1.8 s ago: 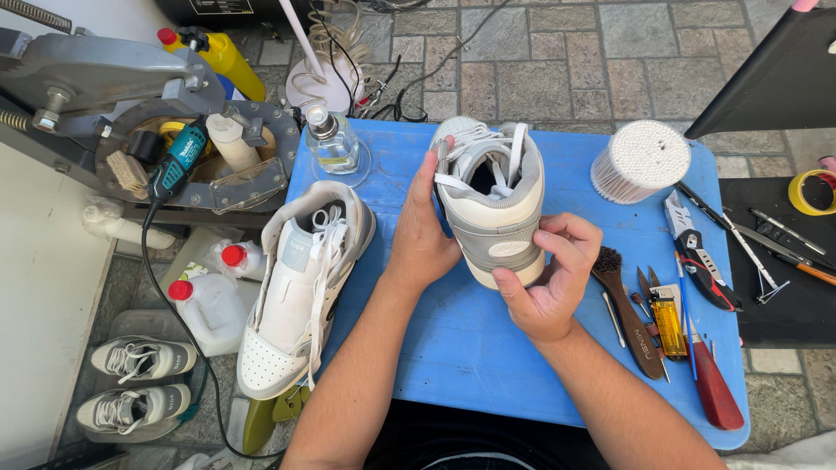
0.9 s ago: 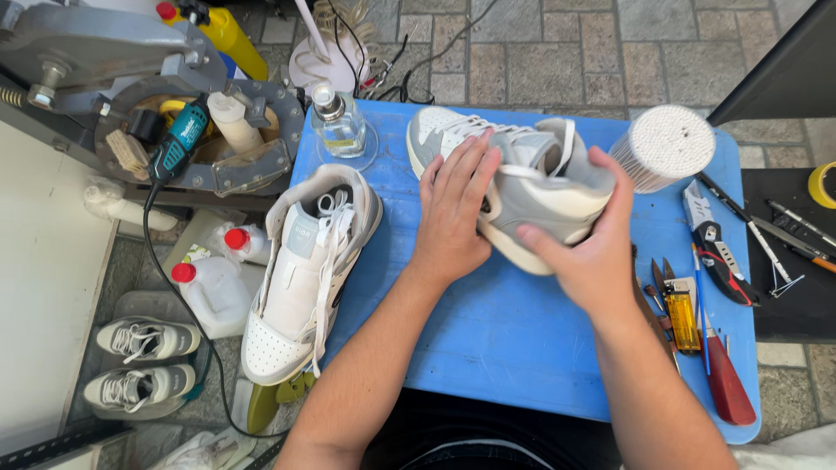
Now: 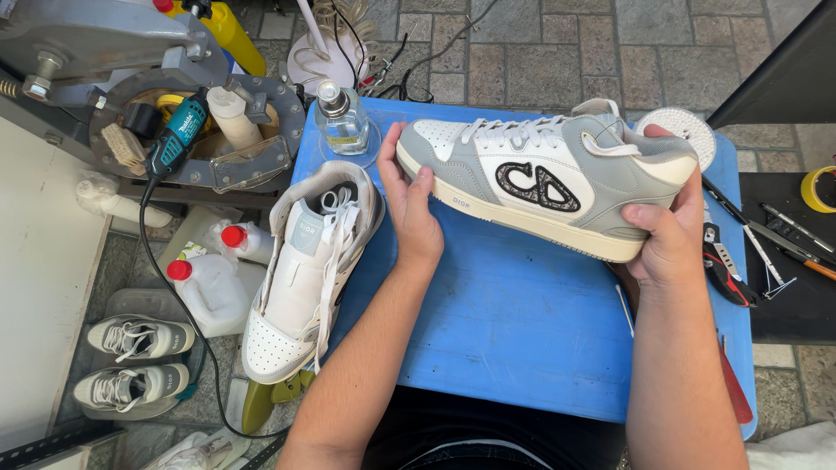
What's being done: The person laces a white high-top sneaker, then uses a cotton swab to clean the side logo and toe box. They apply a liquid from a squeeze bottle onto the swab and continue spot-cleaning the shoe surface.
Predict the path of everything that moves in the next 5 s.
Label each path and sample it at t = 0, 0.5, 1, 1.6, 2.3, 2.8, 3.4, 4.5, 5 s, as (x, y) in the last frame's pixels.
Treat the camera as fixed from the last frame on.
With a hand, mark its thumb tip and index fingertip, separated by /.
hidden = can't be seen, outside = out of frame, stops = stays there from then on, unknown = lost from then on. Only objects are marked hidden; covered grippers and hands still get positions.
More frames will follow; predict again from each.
laced white and grey high-top sneaker: (546, 179) (566, 151) (571, 144) (563, 144) (556, 169) (536, 196) (493, 235) (501, 221) (502, 219)
left hand: (425, 173)/(396, 127) (633, 400)/(647, 360) (588, 420)/(597, 369) (382, 348)/(349, 275) (444, 192)/(378, 121) (451, 241)/(395, 178) (464, 327)/(402, 295) (477, 325)/(428, 254) (478, 323)/(428, 253)
right hand: (630, 213)/(656, 133) (636, 203)/(670, 132) (639, 202)/(675, 137) (641, 203)/(673, 129) (629, 223)/(703, 128) (616, 212)/(652, 170) (645, 154)/(652, 134) (683, 142)/(683, 146) (688, 149)/(685, 144)

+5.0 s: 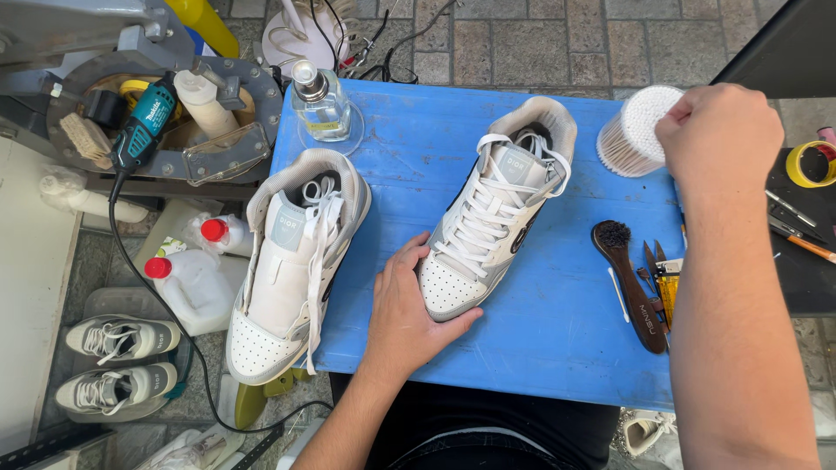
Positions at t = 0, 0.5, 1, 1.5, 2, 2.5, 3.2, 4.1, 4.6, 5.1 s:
cotton swab: hidden hidden hidden hidden hidden hidden hidden (429, 83) (336, 75) (323, 73)
left hand: (476, 316)/(423, 246) (477, 308)/(424, 243) (475, 232)/(439, 196) (445, 197)/(434, 182) (450, 198)/(440, 188) (459, 200)/(449, 188) (306, 97)/(283, 72) (315, 98)/(303, 73) stops
right hand: (683, 132)/(679, 127) (684, 102)/(683, 99) (670, 118)/(674, 108) (664, 118)/(668, 117) (642, 124)/(647, 124) (657, 119)/(664, 114) (706, 119)/(701, 124) (446, 81)/(465, 77) (344, 68)/(359, 67) (326, 66)/(343, 66)

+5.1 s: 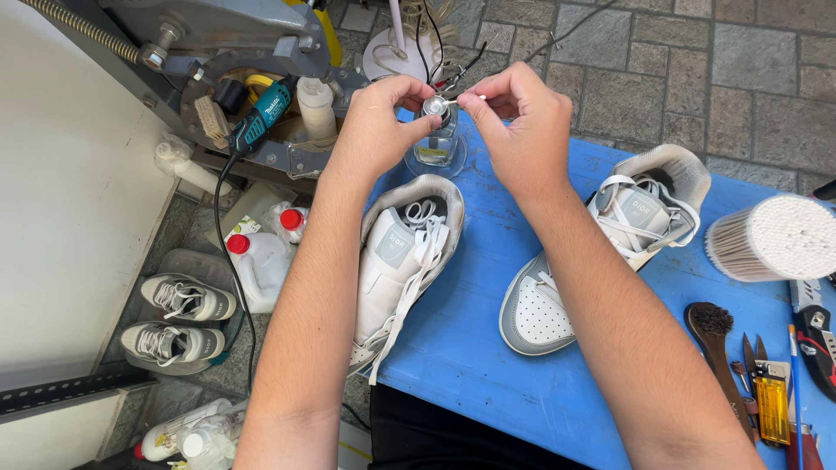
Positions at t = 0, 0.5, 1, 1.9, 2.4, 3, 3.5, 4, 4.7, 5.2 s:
laced white and grey high-top sneaker: (611, 239) (611, 239) (611, 239) (612, 246) (598, 243) (607, 240) (607, 240) (610, 241) (608, 239) (624, 209)
cotton swab: (461, 101) (454, 104) (642, 116) (702, 293) (624, 297) (623, 292) (622, 294) (621, 296) (632, 290) (640, 295)
left hand: (438, 123)/(429, 95) (443, 119)/(428, 79) (526, 257)/(527, 238) (638, 257)/(590, 187) (623, 258)/(576, 203) (630, 258)/(597, 141) (631, 259)/(597, 143) (634, 259)/(599, 144) (632, 255)/(584, 143) (630, 225)/(552, 134)
right hand: (466, 95)/(483, 97) (455, 103)/(469, 100) (695, 128)/(709, 130) (723, 298)/(710, 285) (624, 301)/(632, 291) (618, 294)/(633, 288) (613, 296)/(629, 291) (611, 298)/(625, 293) (628, 288)/(643, 285) (645, 298)/(625, 285)

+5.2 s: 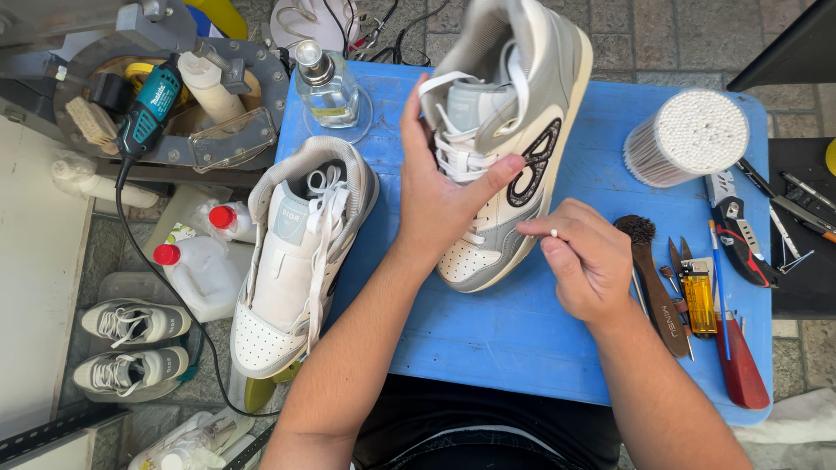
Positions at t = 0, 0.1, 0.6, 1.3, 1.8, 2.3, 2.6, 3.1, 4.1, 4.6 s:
cotton swab: (545, 234) (550, 231) (545, 237) (568, 221) (553, 220) (546, 223) (553, 221) (594, 214) (554, 245) (603, 216)
left hand: (518, 162)/(424, 76) (514, 161)/(421, 79) (512, 157)/(424, 87) (508, 155)/(426, 85) (513, 156)/(432, 91) (515, 156)/(432, 91) (512, 158)/(432, 92) (488, 152)/(430, 92) (507, 156)/(438, 92) (497, 155)/(434, 92)
right hand: (548, 237)/(531, 226) (550, 235)/(532, 222) (548, 241)/(534, 222) (570, 223)/(575, 212) (550, 222)/(557, 211) (547, 223)/(550, 212) (560, 220)/(564, 209) (607, 216)/(611, 215) (564, 243)/(570, 244) (620, 216)/(617, 213)

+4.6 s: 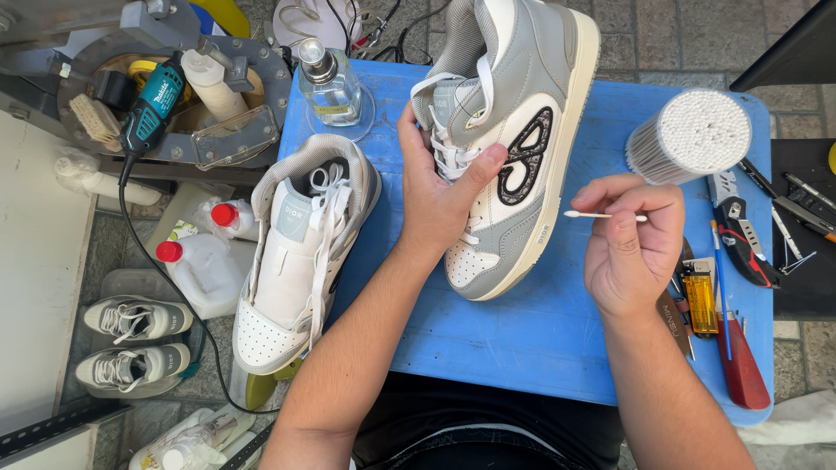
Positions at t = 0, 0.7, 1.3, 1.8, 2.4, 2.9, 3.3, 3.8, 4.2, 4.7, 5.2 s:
laced white and grey high-top sneaker: (503, 144) (496, 143) (500, 171) (525, 168) (524, 155) (503, 162) (510, 231) (516, 259) (504, 311) (495, 301) (504, 300)
cotton swab: (605, 215) (588, 211) (586, 190) (603, 180) (633, 170) (743, 198) (694, 189) (638, 185) (599, 182) (589, 188) (573, 195)
left hand: (498, 154)/(435, 90) (495, 148)/(435, 90) (517, 170)/(432, 111) (504, 179)/(474, 125) (519, 191)/(504, 157) (521, 207)/(500, 168) (542, 304)/(527, 256) (461, 311)/(467, 268) (463, 271)/(463, 236) (528, 243)/(491, 166) (525, 236)/(487, 164)
right hand: (622, 216)/(619, 213) (595, 226)/(612, 228) (591, 195)/(574, 202) (523, 243)/(585, 199) (570, 242)/(615, 192) (708, 193)/(711, 192) (658, 207)/(659, 148) (648, 210)/(640, 165) (570, 224)/(580, 202) (552, 212)/(569, 203) (544, 253)/(555, 212)

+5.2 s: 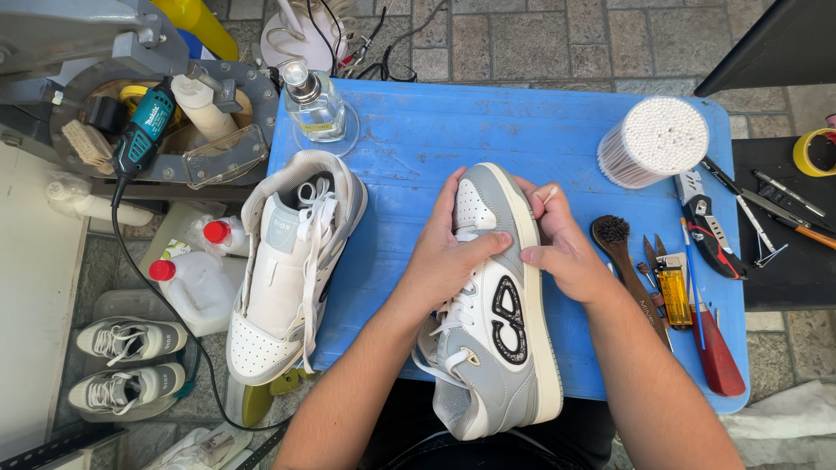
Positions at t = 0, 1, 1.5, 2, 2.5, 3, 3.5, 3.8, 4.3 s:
laced white and grey high-top sneaker: (494, 303) (502, 307) (506, 271) (501, 266) stops
cotton swab: (549, 197) (547, 190) (566, 204) (577, 200) (569, 209) (568, 198) (613, 207) (664, 224) (753, 191)
translucent white squeeze bottle: (204, 110) (204, 110) (204, 110) (204, 110) (173, 100) (151, 121) (117, 141) (503, 166) (575, 150)
left hand: (505, 237)/(469, 171) (520, 237)/(459, 159) (509, 206)/(442, 135) (246, 269)/(255, 264) (190, 114)/(145, 84) (173, 131)/(114, 112) (165, 196)/(17, 162) (512, 205)/(467, 120) (594, 174)/(595, 105)
right hand: (525, 252)/(533, 214) (542, 243)/(535, 206) (525, 231)/(551, 222) (541, 216)/(559, 223) (546, 220)/(555, 233) (545, 211)/(553, 225) (597, 215)/(597, 224) (614, 226)/(632, 224) (730, 190)/(714, 181)

